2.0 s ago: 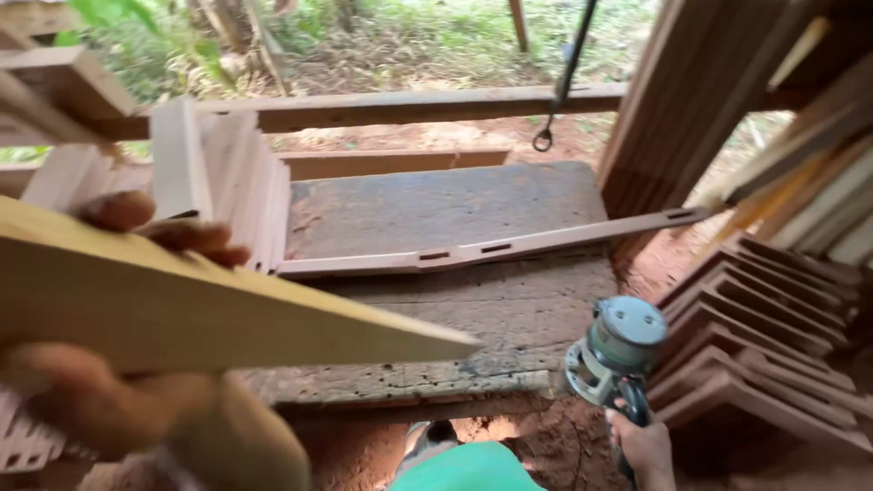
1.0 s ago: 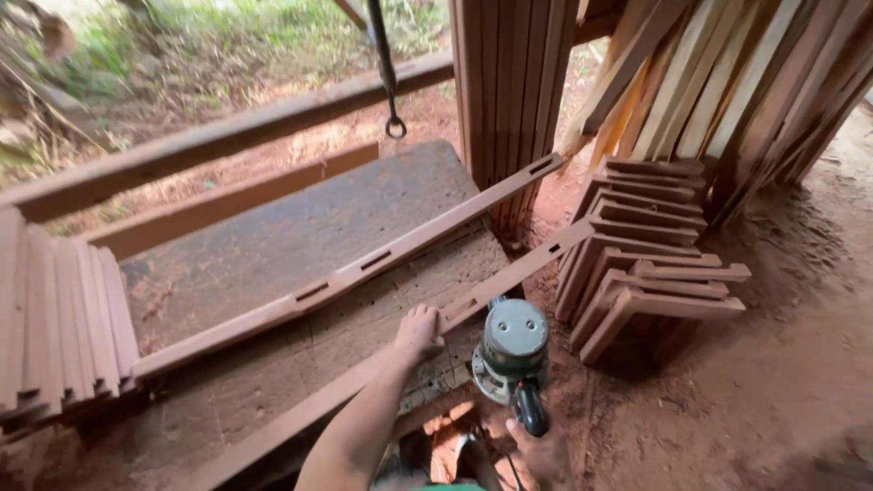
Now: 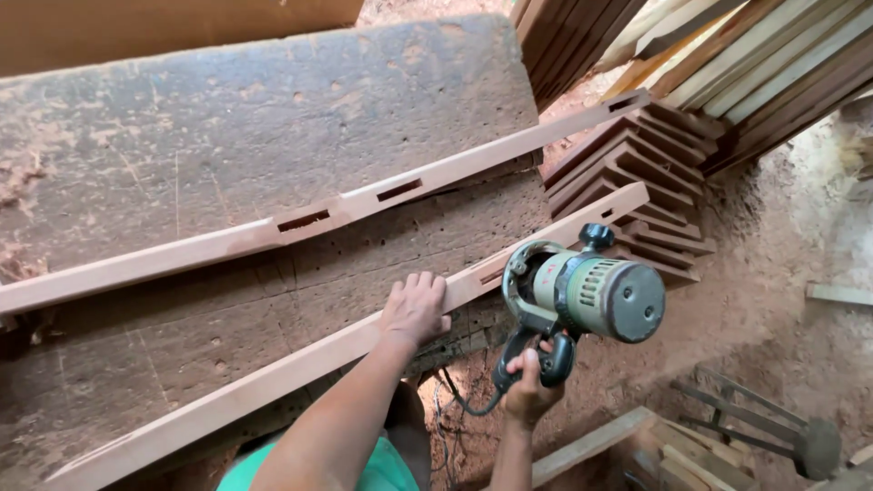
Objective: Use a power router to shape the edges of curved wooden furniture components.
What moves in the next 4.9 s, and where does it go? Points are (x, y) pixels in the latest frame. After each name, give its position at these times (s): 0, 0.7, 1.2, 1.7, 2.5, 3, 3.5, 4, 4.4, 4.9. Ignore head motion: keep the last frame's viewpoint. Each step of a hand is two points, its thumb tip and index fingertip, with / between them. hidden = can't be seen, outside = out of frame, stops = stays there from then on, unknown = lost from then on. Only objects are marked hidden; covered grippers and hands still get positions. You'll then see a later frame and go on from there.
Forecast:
green power router: (584, 292) (575, 270) (564, 261) (560, 258) (579, 241) (615, 215) (658, 193) (697, 185) (704, 189) (684, 220)
long curved wooden piece with mortises: (426, 303) (418, 298) (416, 296) (416, 292) (422, 287) (427, 288) (432, 283) stops
left hand: (446, 317)/(437, 289) (438, 307)/(432, 281) (434, 300)/(431, 276) (434, 298)/(431, 271) (442, 302)/(435, 269) (445, 299)/(441, 267) (451, 299)/(446, 269) (457, 304)/(453, 270) (448, 308)/(444, 276) (448, 308)/(442, 277)
right hand: (532, 351)/(550, 334) (519, 322)/(525, 318) (506, 310)/(514, 306) (503, 310)/(510, 306) (525, 291)/(531, 288) (563, 260)/(568, 257) (607, 232)/(609, 231) (645, 217)/(646, 215) (652, 219)/(657, 218) (629, 258)/(635, 256)

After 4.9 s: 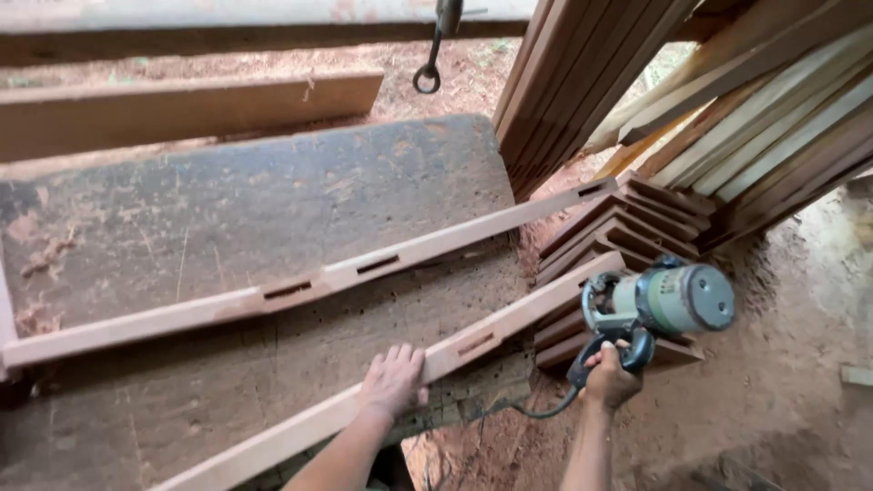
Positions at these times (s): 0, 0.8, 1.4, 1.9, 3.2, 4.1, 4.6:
green power router: (656, 303) (562, 303) (563, 414) (511, 410) hidden hidden (509, 384)
long curved wooden piece with mortises: (415, 371) (406, 388) (403, 385) (349, 396) (642, 245) (419, 306) (419, 313)
left hand: (424, 396)/(419, 362) (421, 402)/(414, 374) (417, 404)/(415, 374) (316, 445)/(307, 447) (706, 389)/(575, 133) (433, 324)/(412, 284) (246, 433)/(240, 393)
right hand: (609, 343)/(614, 340) (526, 379)/(536, 363) outside/(557, 476) outside/(518, 482) unknown

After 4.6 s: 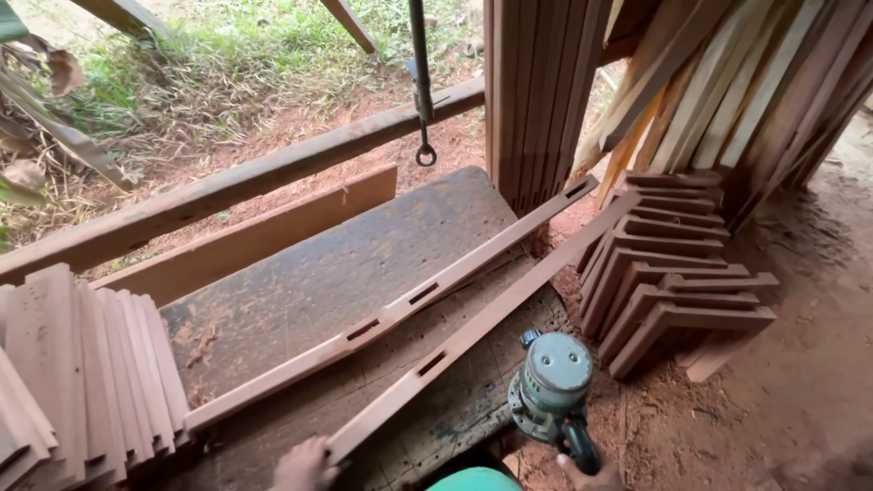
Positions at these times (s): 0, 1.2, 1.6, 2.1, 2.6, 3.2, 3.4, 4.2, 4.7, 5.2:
green power router: (551, 387) (564, 385) (560, 396) (546, 404) (521, 380) (497, 362) (490, 365) (469, 428) (446, 466) (425, 475)
long curved wooden piece with mortises: (457, 344) (532, 294) (532, 298) (523, 306) (474, 293) (456, 283) (456, 284) (454, 288) (448, 312) (439, 350)
left hand: (338, 470)/(328, 438) (448, 429)/(441, 410) (446, 428)/(443, 418) (442, 430)/(438, 421) (423, 426)/(425, 405) (405, 443)/(419, 412) (406, 441)/(420, 410) (411, 447)/(420, 406) (408, 434)/(423, 406) (410, 429)/(426, 404)
right hand: (562, 457)/(569, 440) (557, 452)/(561, 443) (535, 463)/(545, 451) (519, 489)/(532, 472) (493, 451)/(504, 442) (468, 427)/(477, 420) (458, 432)/(468, 423) outside/(430, 486) outside outside

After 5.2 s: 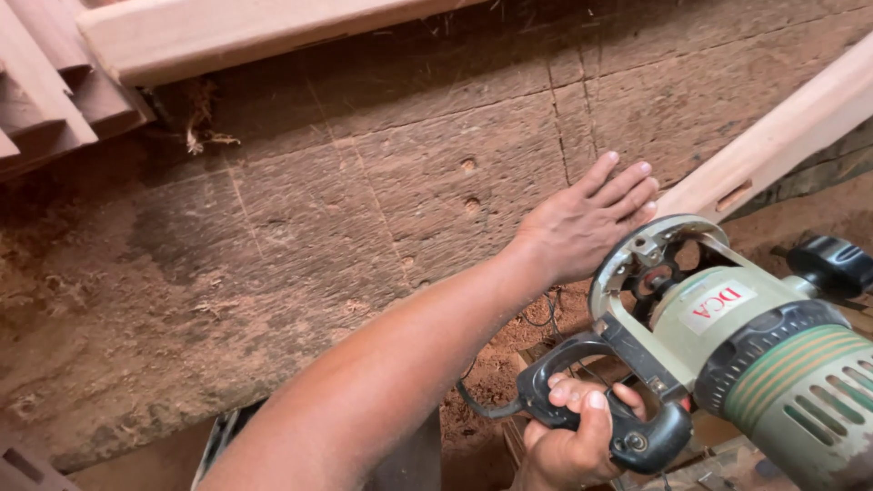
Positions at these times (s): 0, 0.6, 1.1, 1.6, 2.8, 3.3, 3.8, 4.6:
green power router: (757, 357) (746, 350) (742, 352) (776, 333) (864, 245) outside outside outside
long curved wooden piece with mortises: (812, 116) (791, 123) (785, 131) (825, 110) outside outside outside outside
left hand: (620, 239)/(653, 202) (620, 236)/(653, 196) (619, 239)/(653, 197) (627, 240)/(660, 194) (631, 285)/(650, 210) (621, 291)/(643, 214) stops
right hand: (596, 399)/(619, 387) (588, 395)/(614, 383) (585, 396)/(610, 384) (624, 393)/(642, 383) (702, 327)/(722, 316) (760, 280)/(782, 271) (818, 234)/(845, 225) outside

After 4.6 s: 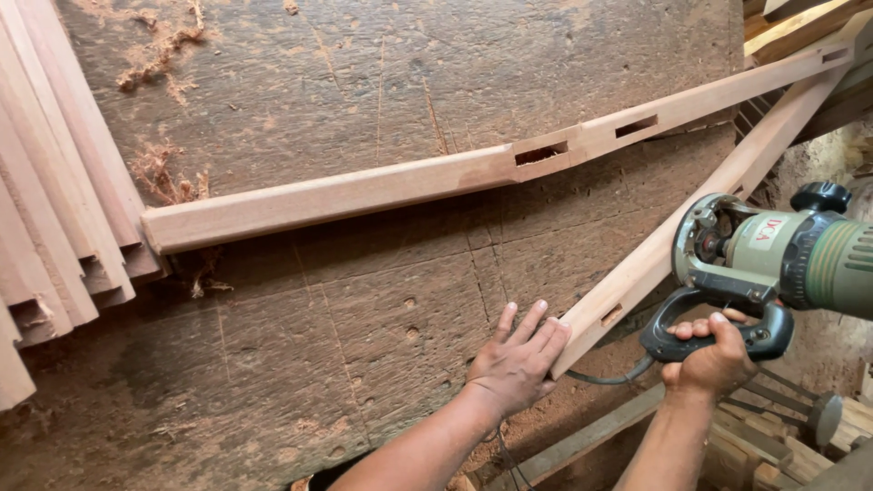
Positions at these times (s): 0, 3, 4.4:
green power router: (788, 259) (747, 333) (722, 335)
long curved wooden piece with mortises: (745, 166) (636, 231) (599, 250)
left hand: (551, 386)/(564, 328) (406, 418)/(396, 363) (468, 316)/(460, 323)
right hand: (717, 318)/(732, 312) (702, 397)/(700, 386) (682, 394)/(680, 384)

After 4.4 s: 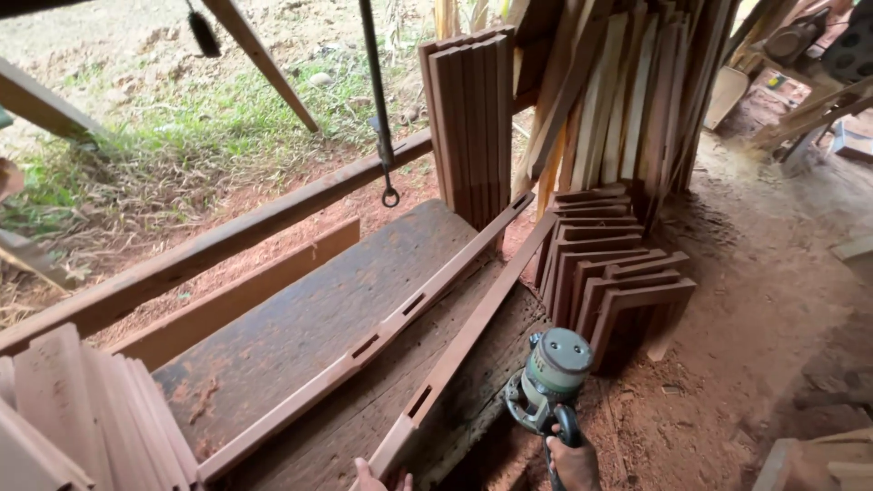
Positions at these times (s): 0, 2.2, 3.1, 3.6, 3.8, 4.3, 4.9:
green power router: (550, 379) hidden (540, 377) (544, 372) (539, 371) (537, 372) (518, 365)
long curved wooden piece with mortises: (439, 375) (456, 288) (484, 296) (486, 303) (494, 279) stops
left hand: (358, 455)/(377, 465) (410, 376)/(400, 335) (441, 404)/(424, 376) outside/(382, 467) (419, 479)/(398, 450) (407, 446)/(400, 448) (402, 465)/(397, 458)

